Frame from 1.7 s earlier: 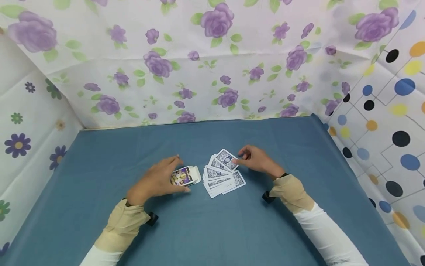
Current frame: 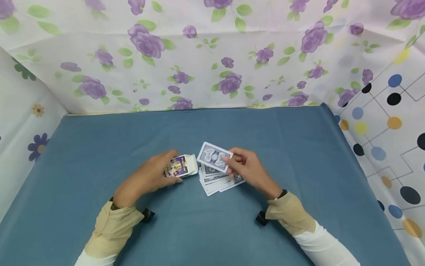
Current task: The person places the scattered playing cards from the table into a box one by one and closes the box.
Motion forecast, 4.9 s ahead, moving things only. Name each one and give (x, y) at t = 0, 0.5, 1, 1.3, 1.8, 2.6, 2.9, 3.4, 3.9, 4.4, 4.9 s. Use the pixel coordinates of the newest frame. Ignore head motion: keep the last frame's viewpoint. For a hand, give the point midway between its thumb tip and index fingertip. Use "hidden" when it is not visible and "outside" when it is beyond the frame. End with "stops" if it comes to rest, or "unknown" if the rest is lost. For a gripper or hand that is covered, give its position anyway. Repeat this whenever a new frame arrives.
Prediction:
purple playing card box: (176, 167) (179, 166) (182, 166) (184, 168) (189, 173) (195, 179) (198, 181) (198, 182) (195, 179) (191, 176) (191, 176)
blue-backed playing card: (214, 157) (213, 164) (212, 168) (212, 170) (211, 173) (212, 180) hidden hidden hidden hidden hidden
left hand: (180, 167) (184, 165) (186, 166) (189, 168) (194, 172) (200, 179) (202, 180) (203, 182) (199, 179) (197, 175) (196, 176)
right hand: (222, 158) (218, 165) (217, 169) (217, 171) (215, 169) (206, 171) (206, 173) (207, 174) (206, 173) (213, 166) (230, 155)

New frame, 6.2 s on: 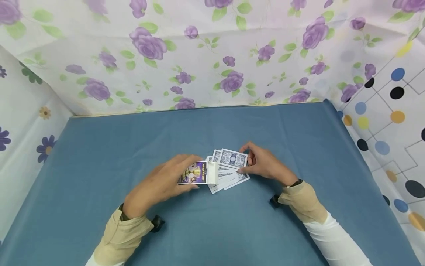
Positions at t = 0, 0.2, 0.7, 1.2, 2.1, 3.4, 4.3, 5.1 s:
blue-backed playing card: (233, 159) (235, 156) (232, 153) (227, 155) (222, 166) (223, 170) (224, 176) (218, 174)
right hand: (237, 160) (238, 159) (236, 156) (232, 156) (228, 166) (227, 169) (229, 176) (221, 175)

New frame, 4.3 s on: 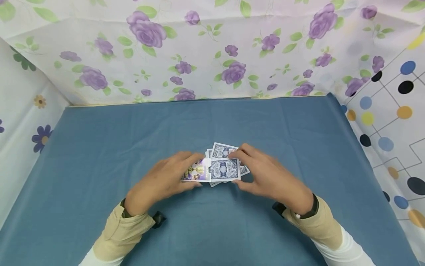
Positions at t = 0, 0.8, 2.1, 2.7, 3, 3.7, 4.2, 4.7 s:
purple playing card box: (196, 170) (196, 169) (199, 168) (203, 173) (205, 174) (201, 172) (198, 170) (196, 167)
left hand: (200, 170) (201, 168) (204, 167) (208, 172) (212, 175) (208, 172) (205, 168) (203, 166)
right hand: (228, 169) (221, 169) (220, 160) (217, 167) (218, 169) (221, 159) (236, 145) (235, 148)

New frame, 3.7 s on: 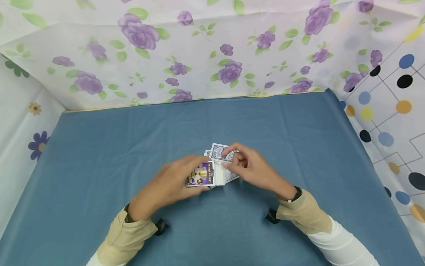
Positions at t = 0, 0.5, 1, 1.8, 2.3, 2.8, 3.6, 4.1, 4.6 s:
purple playing card box: (199, 174) (196, 172) (194, 170) (194, 170) (193, 169) stops
blue-backed playing card: (224, 153) (224, 153) (224, 153) (227, 152) (230, 153) (235, 142) (229, 147) (224, 157) (224, 162)
left hand: (206, 174) (203, 170) (202, 168) (202, 168) (201, 168) (200, 168) stops
right hand: (220, 160) (235, 145) (233, 148) (235, 154) (238, 151) (240, 145) (237, 148) (231, 156) (229, 157)

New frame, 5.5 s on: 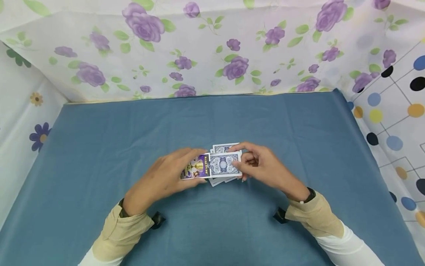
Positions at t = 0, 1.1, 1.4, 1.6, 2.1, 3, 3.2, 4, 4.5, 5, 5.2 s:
purple playing card box: (195, 167) (201, 171) (202, 172) (202, 173) (204, 174) (208, 179) (209, 179) (195, 167) (192, 165) stops
blue-backed playing card: (225, 164) (222, 171) (223, 172) (222, 172) (224, 174) hidden hidden hidden hidden hidden hidden
left hand: (204, 165) (209, 170) (210, 171) (210, 172) (212, 173) (215, 178) (216, 178) (204, 165) (200, 164) stops
right hand: (227, 157) (222, 162) (221, 163) (220, 164) (218, 166) (217, 173) (217, 174) (227, 152) (232, 145) (233, 148) (233, 149)

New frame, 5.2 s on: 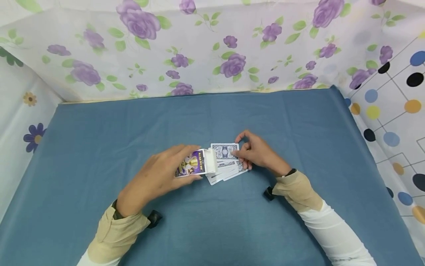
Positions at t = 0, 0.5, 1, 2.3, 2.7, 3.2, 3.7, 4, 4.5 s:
blue-backed playing card: (225, 151) (226, 150) (226, 151) (229, 154) (233, 143) (227, 147) (220, 158) (221, 160) (220, 162)
right hand: (231, 148) (232, 147) (235, 149) (235, 146) (241, 136) (239, 142) (230, 151) (229, 153) (227, 153)

